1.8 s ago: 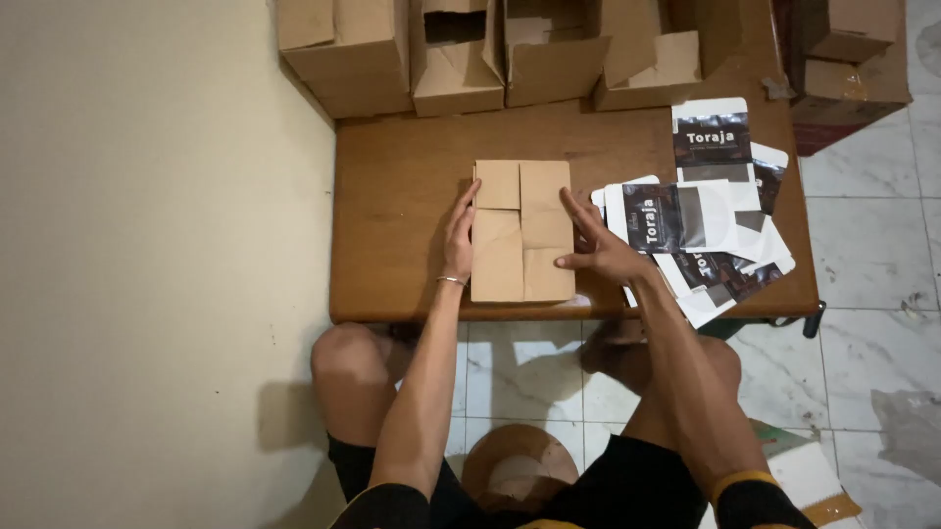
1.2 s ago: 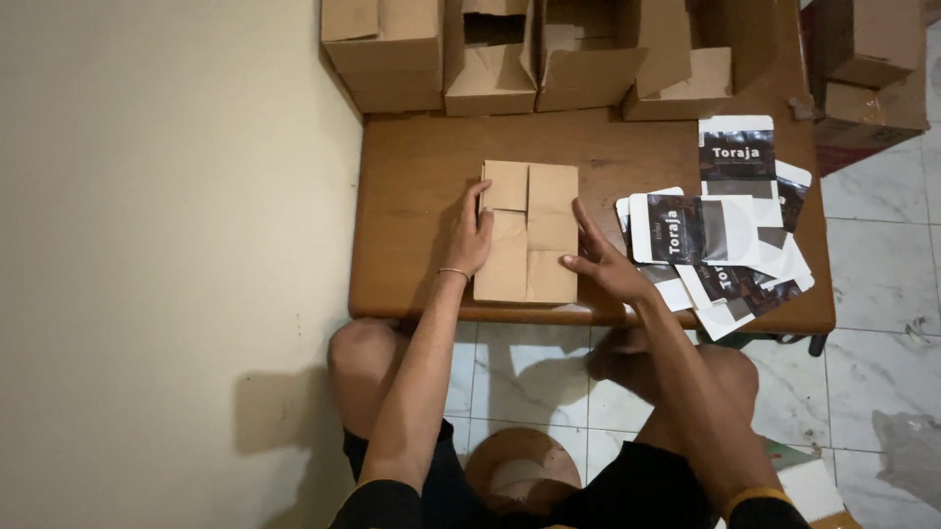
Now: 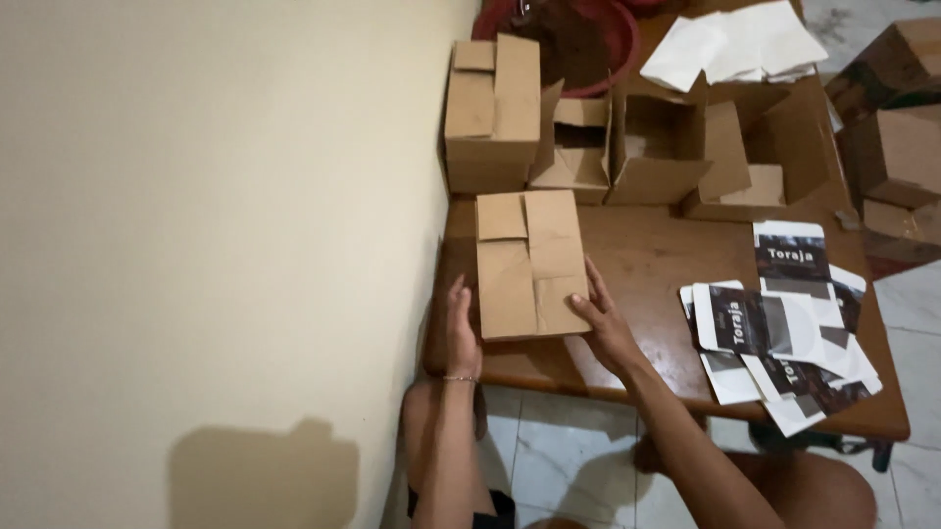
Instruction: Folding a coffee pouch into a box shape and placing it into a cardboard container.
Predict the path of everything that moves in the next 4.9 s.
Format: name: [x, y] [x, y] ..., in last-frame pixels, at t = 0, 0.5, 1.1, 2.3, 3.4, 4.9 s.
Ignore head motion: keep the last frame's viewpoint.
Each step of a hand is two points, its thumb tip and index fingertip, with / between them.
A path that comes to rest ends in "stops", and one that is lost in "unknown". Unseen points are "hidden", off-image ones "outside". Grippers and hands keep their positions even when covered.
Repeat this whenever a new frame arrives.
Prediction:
closed cardboard box: [532, 264] [520, 245] [477, 237] [466, 238] [467, 232] [451, 230]
left hand: [465, 289]/[459, 275] [461, 277]/[465, 265] [481, 293]/[434, 275] [492, 299]/[450, 278] [492, 291]/[467, 272] [572, 375]/[535, 328]
right hand: [572, 297]/[588, 260] [564, 267]/[576, 236] [506, 255]/[524, 237] [497, 301]/[511, 256] [498, 304]/[518, 252] [600, 346]/[592, 331]

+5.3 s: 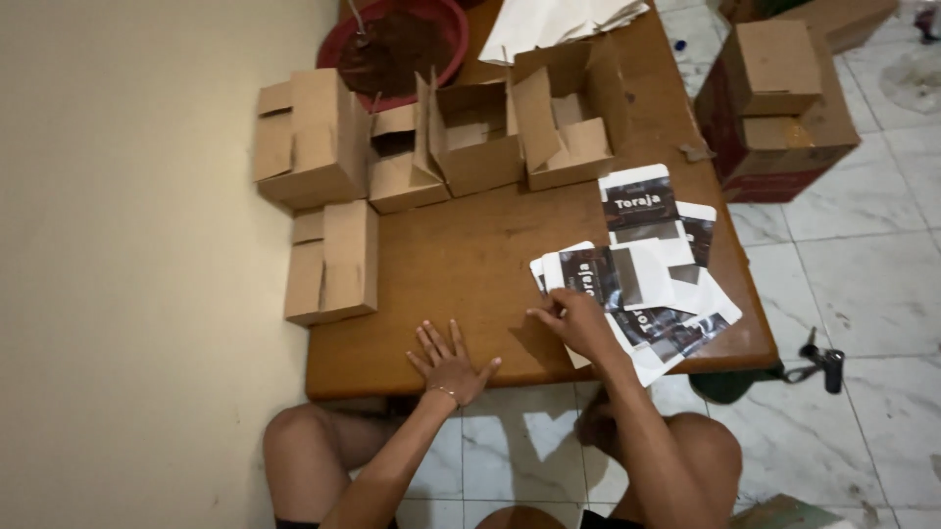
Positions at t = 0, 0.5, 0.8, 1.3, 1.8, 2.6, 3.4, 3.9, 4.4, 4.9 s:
small open cardboard box: [403, 151] [403, 151] [403, 151] [418, 139] [430, 152] [444, 263] [491, 300] [496, 293] stops
open cardboard box with upright flaps: [473, 132] [473, 132] [473, 132] [473, 132] [473, 132] [473, 132] [473, 132] [473, 132] [473, 132] [446, 155]
large open cardboard box: [568, 118] [568, 118] [568, 118] [568, 118] [568, 118] [568, 118] [568, 118] [568, 118] [591, 132] [542, 143]
left hand: [494, 358]/[451, 322] [454, 249]/[433, 235] [416, 204]/[405, 182] [433, 196]/[423, 145] [431, 189]/[432, 157] [450, 305]/[449, 270] [487, 308]/[462, 266] [447, 334]/[446, 333] [453, 336]/[447, 333] [458, 338]/[451, 328]
right hand: [534, 317]/[550, 319] [546, 313]/[543, 307] [536, 309]/[533, 304] [527, 310]/[522, 304] [521, 310]/[513, 303] [523, 308]/[515, 296] [540, 287]/[552, 246] [631, 198]/[668, 175] [639, 148]/[645, 155] [597, 170]/[590, 175]

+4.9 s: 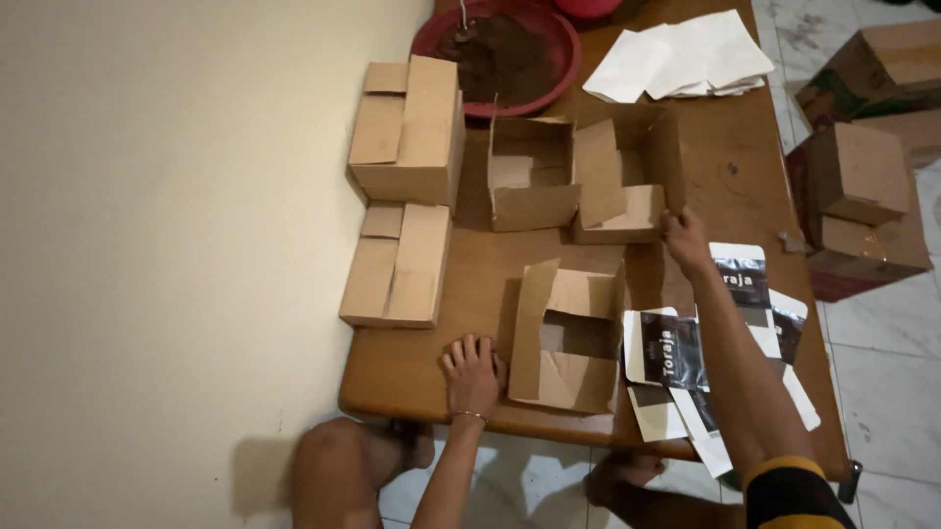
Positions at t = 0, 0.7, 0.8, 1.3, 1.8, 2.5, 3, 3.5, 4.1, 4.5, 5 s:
open cardboard box with upright flaps: [532, 169] [491, 158] [497, 180] stops
large open cardboard box: [626, 176] [585, 170] [585, 168] [588, 188] stops
left hand: [496, 358]/[489, 345] [497, 354]/[492, 346] [498, 353]/[491, 344] [499, 349]/[492, 340] [572, 382]/[533, 326] [482, 359]/[464, 349] [493, 368]/[479, 360] [510, 375]/[475, 360] [510, 352]/[521, 340] [517, 336]/[525, 335] [515, 360]/[520, 332]
right hand: [669, 214]/[659, 216] [608, 221]/[613, 219] [613, 221]/[635, 210] [669, 368]/[650, 342] [596, 390]/[617, 340] [660, 385]/[671, 355] [637, 378]/[643, 359] [631, 375]/[638, 357] [611, 374]/[624, 362] [610, 386]/[622, 365] [618, 395]/[626, 359]

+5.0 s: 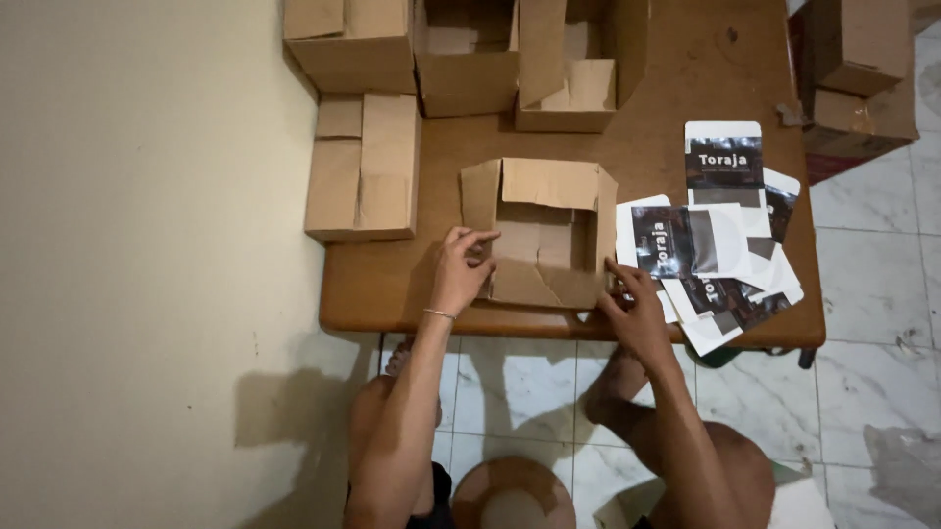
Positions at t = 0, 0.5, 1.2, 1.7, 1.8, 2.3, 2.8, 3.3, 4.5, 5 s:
small open cardboard box: [544, 235] [542, 241] [544, 252] [541, 250] [545, 250] [534, 258] [534, 276] [538, 276] [538, 279] [539, 263]
left hand: [494, 265]/[498, 236] [521, 294]/[504, 245] [520, 260]/[515, 241] [504, 264]/[504, 258] [507, 267]/[506, 260] [502, 244]/[494, 206] [493, 257]/[494, 232] [494, 274]/[499, 217] [509, 256]/[500, 203] [495, 254]/[489, 201]
right hand: [598, 295]/[607, 259] [578, 307]/[606, 259] [570, 317]/[612, 248] [567, 317]/[591, 235] [569, 325]/[573, 246] [564, 340]/[570, 305] [572, 288]/[574, 260] [584, 264]/[595, 217] [579, 253]/[577, 198] [588, 247]/[589, 193]

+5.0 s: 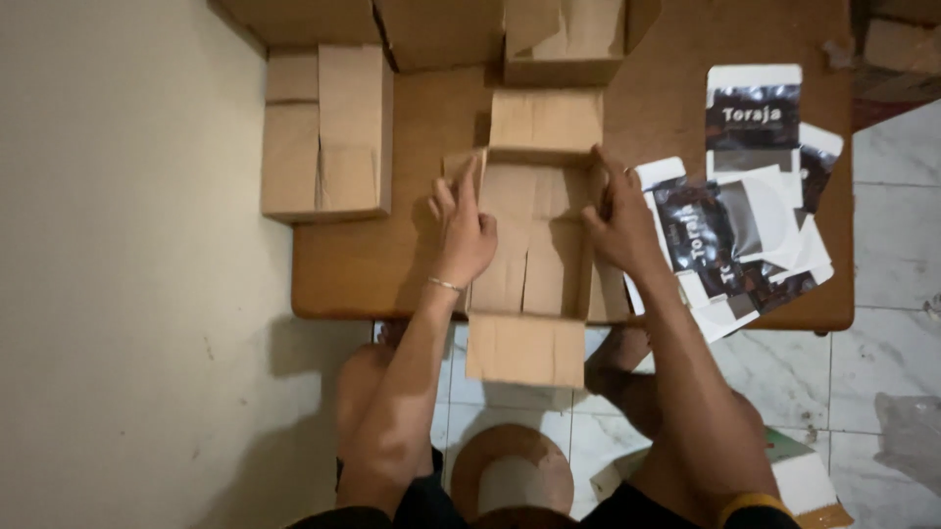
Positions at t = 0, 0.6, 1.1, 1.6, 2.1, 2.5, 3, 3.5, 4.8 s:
small open cardboard box: [534, 235] [523, 222] [524, 219] [513, 198] [491, 185] stops
black and white Toraja coffee pouch: [757, 287] [757, 287] [757, 287] [757, 287] [720, 286] [716, 275] [715, 274] [741, 274] [906, 250]
left hand: [485, 220]/[477, 158] [499, 250]/[486, 196] [488, 253]/[484, 195] [480, 221]/[489, 182] [680, 318]/[707, 251] [681, 293]/[679, 229] [675, 268]/[674, 229] [678, 263]/[677, 223] [665, 259]/[668, 212]
right hand: [591, 215]/[597, 151] [555, 292]/[565, 185] [557, 281]/[562, 195] [617, 232]/[629, 187] [739, 229]/[765, 205] [747, 253]/[780, 235] [755, 252]/[765, 236] [753, 247]/[799, 223] [915, 263]/[925, 241]

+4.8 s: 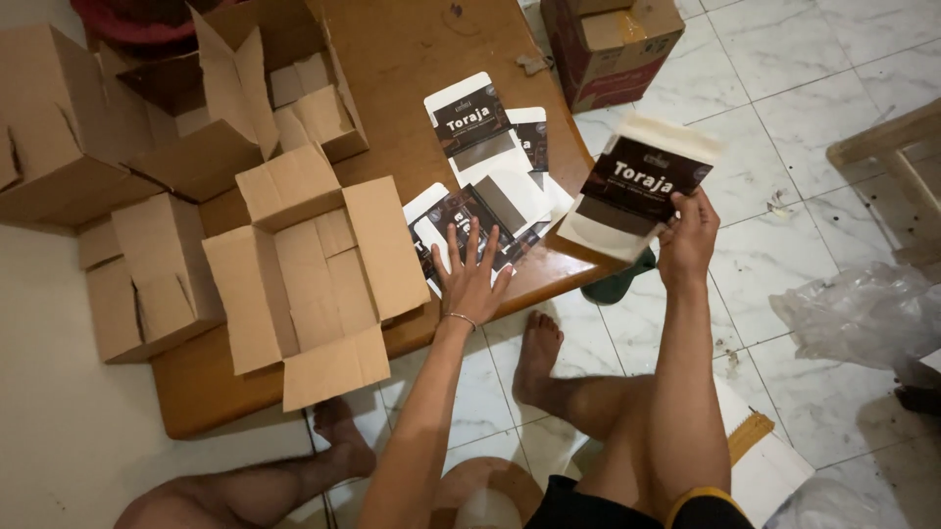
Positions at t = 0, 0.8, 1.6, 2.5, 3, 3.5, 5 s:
black and white Toraja coffee pouch: [638, 188] [493, 241] [362, 318] [308, 301] [312, 300] [294, 306] [302, 288]
left hand: [509, 267]/[495, 229] [460, 203]/[470, 193] [304, 277]/[324, 287] [291, 288]/[286, 260] [292, 290]/[263, 256] [281, 296]/[256, 257] [293, 283]/[295, 247]
right hand: [675, 192]/[673, 173] [527, 203]/[525, 194] [403, 278]/[396, 269] [369, 274]/[369, 219] [358, 270]/[361, 216] [334, 282]/[341, 219] [333, 270]/[321, 223]

